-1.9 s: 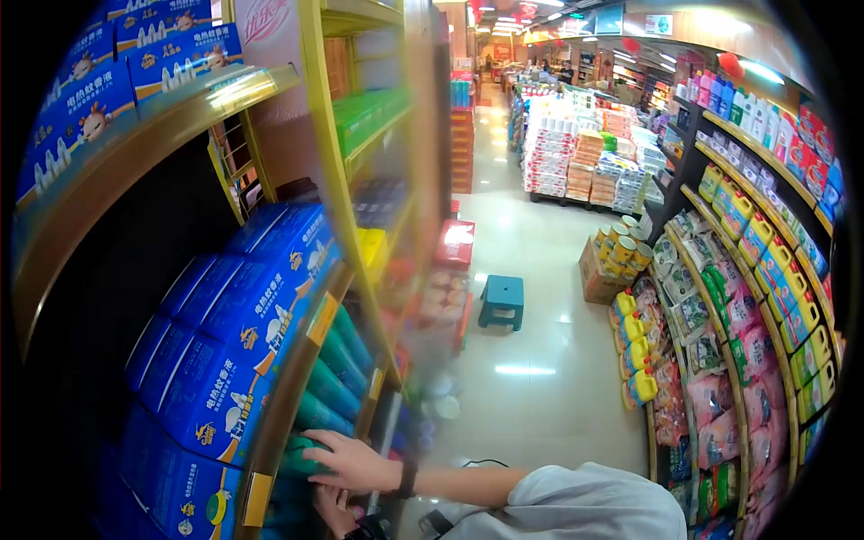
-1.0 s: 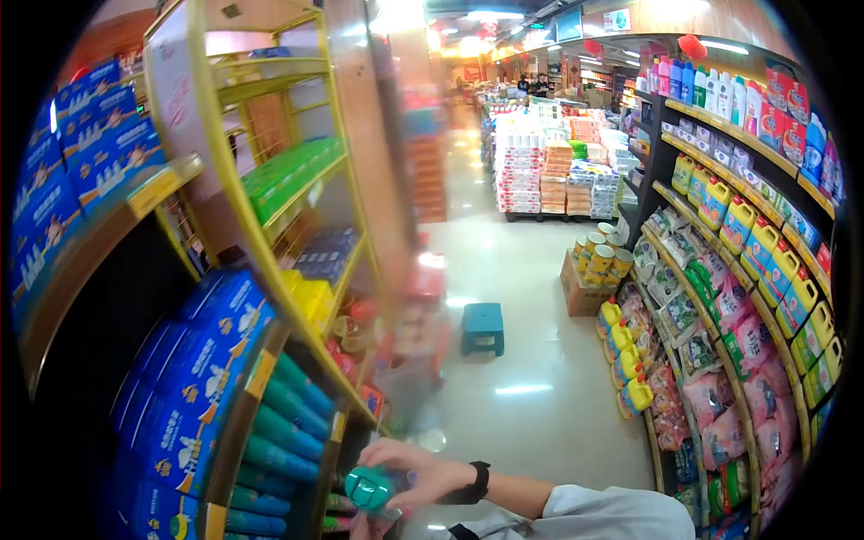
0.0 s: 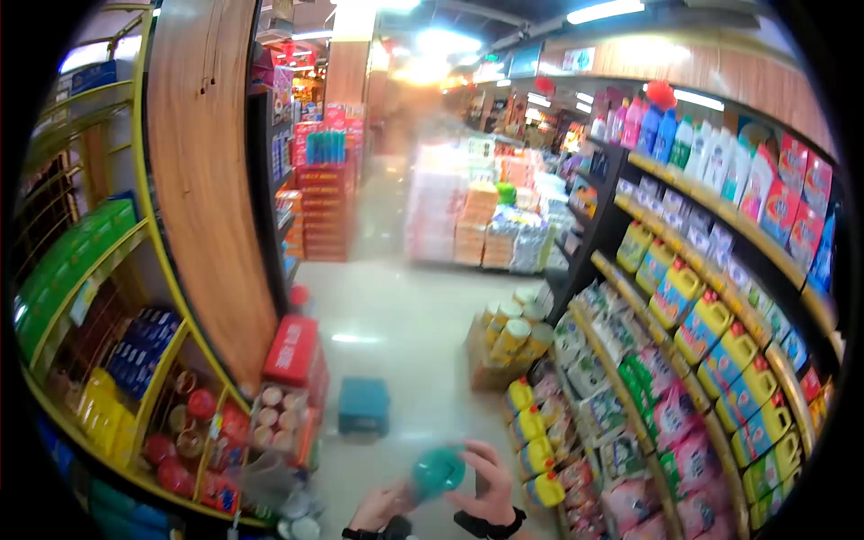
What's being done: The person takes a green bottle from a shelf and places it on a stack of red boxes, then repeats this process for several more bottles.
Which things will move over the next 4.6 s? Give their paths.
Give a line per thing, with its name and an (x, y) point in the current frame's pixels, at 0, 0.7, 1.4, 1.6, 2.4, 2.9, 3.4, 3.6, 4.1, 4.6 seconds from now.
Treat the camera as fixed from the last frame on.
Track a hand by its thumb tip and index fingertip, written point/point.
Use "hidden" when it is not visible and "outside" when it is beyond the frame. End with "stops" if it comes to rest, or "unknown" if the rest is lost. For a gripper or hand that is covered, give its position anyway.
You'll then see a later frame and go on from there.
green-capped blue spray bottle: (435, 477) (452, 309) (460, 245) (453, 232) (408, 195) (396, 173) (374, 163) (365, 159) (341, 153) (328, 146)
left hand: (399, 487)/(410, 490) (429, 339)/(436, 346) (436, 274)/(442, 281) (432, 260)/(436, 266) (395, 218)/(399, 222) (387, 190)/(391, 194) (367, 181)/(371, 183) (357, 176)/(360, 178) (338, 169)/(338, 172) (325, 160)/(323, 163)
right hand: (441, 492)/(457, 452) (460, 293)/(465, 269) (473, 225)/(475, 210) (460, 213)/(462, 200) (413, 177)/(415, 169) (402, 159)/(403, 153) (376, 149)/(378, 144) (365, 148)/(367, 142) (343, 141)/(345, 137) (330, 135)/(333, 130)

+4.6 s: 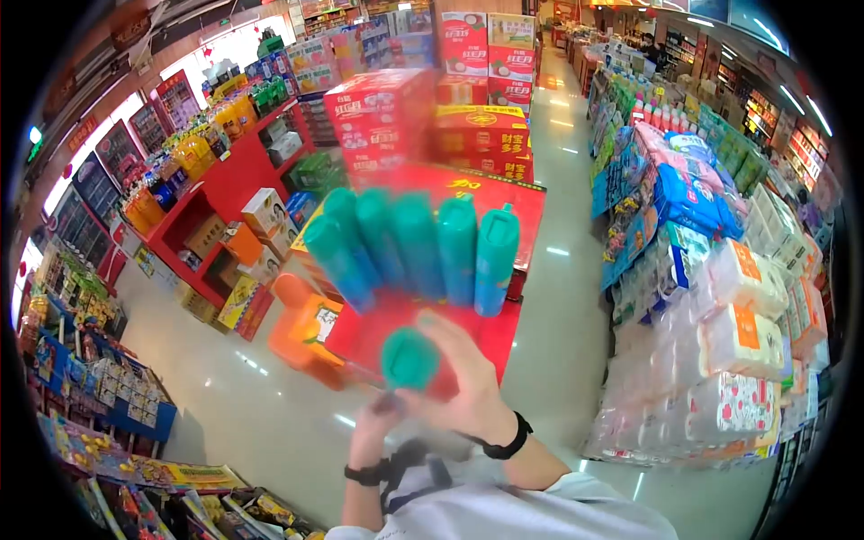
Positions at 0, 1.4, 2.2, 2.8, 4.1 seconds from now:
green-capped blue spray bottle: (408, 366) (337, 240) (337, 236) (327, 237) (391, 437)
left hand: (403, 408)/(401, 395) (389, 324)/(381, 321) (387, 321)/(382, 319) (384, 324)/(378, 314) outside
right hand: (403, 389)/(421, 326) (338, 259)/(357, 224) (336, 253)/(356, 219) (332, 259)/(350, 219) unknown

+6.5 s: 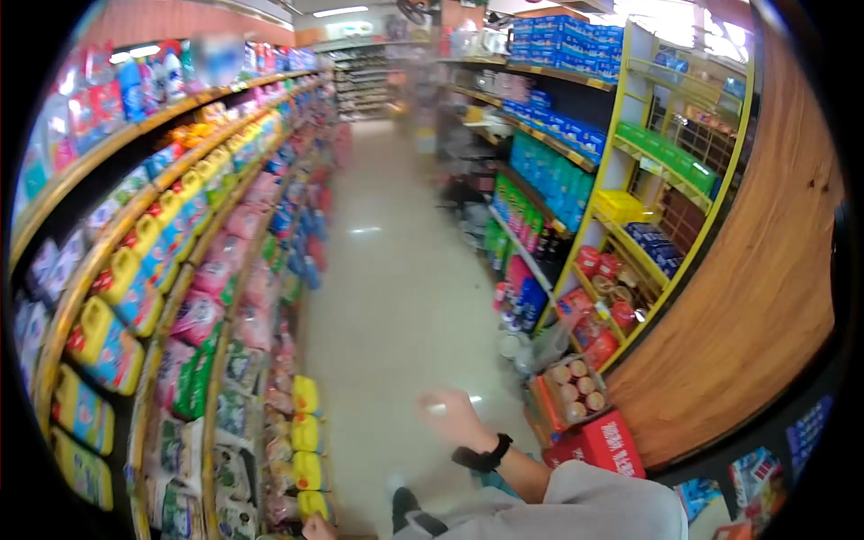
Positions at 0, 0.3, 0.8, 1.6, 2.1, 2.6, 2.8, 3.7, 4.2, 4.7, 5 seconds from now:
green-capped blue spray bottle: hidden hidden (556, 182) (556, 182) (556, 182) (556, 182) (557, 181) (552, 196) (536, 194) (521, 190) (512, 187)
left hand: (323, 515)/(325, 515) (300, 402)/(301, 417) (348, 273)/(345, 282) (430, 216)/(426, 221) (448, 187)/(446, 191) (483, 182)/(482, 185) (507, 186)/(508, 187) (546, 194)/(554, 192) (539, 197)/(547, 196) (507, 182)/(522, 188) (508, 172)/(510, 178)
right hand: (421, 407)/(420, 398) (418, 307)/(419, 300) (462, 240)/(465, 238) (516, 216)/(518, 216) (510, 167)/(519, 161) (546, 162)/(559, 156) (550, 161)/(562, 157) (546, 155)/(552, 151) (529, 147)/(539, 141) (516, 144)/(526, 141) (508, 141)/(518, 139)

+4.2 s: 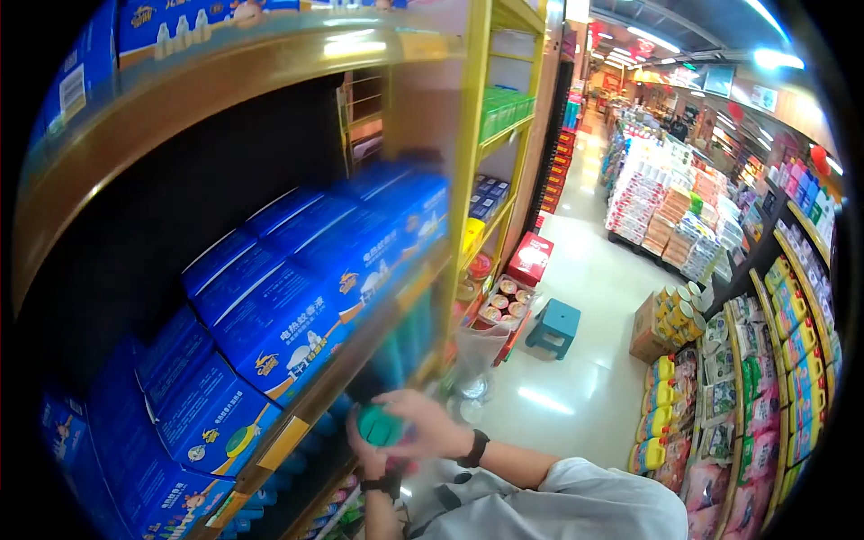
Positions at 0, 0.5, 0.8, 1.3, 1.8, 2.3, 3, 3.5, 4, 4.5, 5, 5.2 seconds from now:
green-capped blue spray bottle: (381, 429) (435, 443) (480, 441) (562, 427) (622, 386) (629, 324) (629, 284) (647, 249) (651, 236) (630, 198) (614, 187) (611, 177)
left hand: (377, 424)/(363, 411) (441, 479)/(418, 450) (448, 478)/(452, 467) (542, 455)/(540, 448) (615, 403)/(613, 408) (616, 326)/(616, 332) (616, 286)/(616, 293) (640, 257)/(640, 262) (639, 239)/(641, 244) (619, 200)/(619, 204) (608, 187)/(609, 191) (609, 177)/(608, 181)
right hand: (383, 446)/(384, 405) (443, 470)/(452, 426) (510, 464)/(525, 414) (646, 427)/(658, 386) (693, 371)/(700, 342) (667, 289)/(671, 268) (657, 242)/(660, 228) (676, 216)/(677, 206) (669, 201)/(671, 193) (641, 169)/(642, 162) (629, 157)/(628, 152) (628, 150)/(627, 145)

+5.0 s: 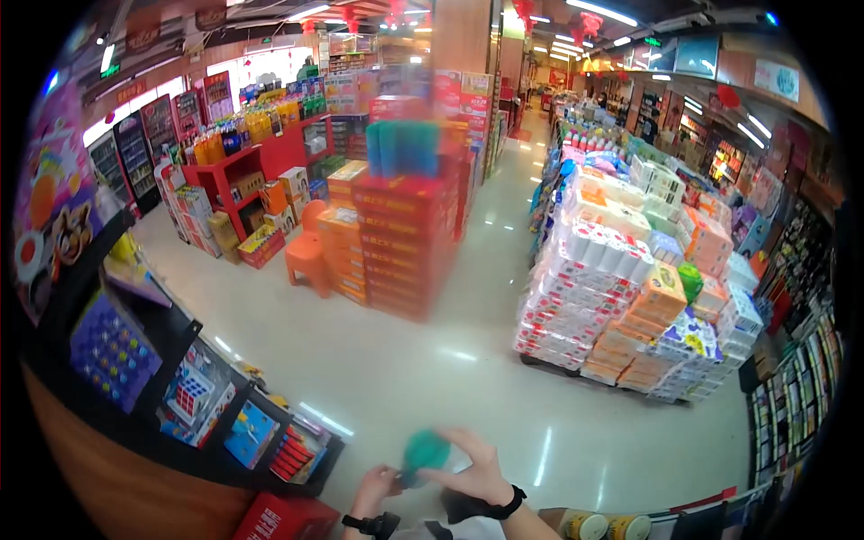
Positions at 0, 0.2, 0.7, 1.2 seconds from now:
green-capped blue spray bottle: (423, 456) (437, 399) (458, 312) (416, 231)
left hand: (394, 469)/(398, 474) (413, 420)/(415, 426) (429, 347)/(431, 351) (402, 267)/(405, 272)
right hand: (423, 468)/(435, 428) (451, 394)/(461, 354) (466, 285)/(473, 260) (411, 209)/(417, 187)

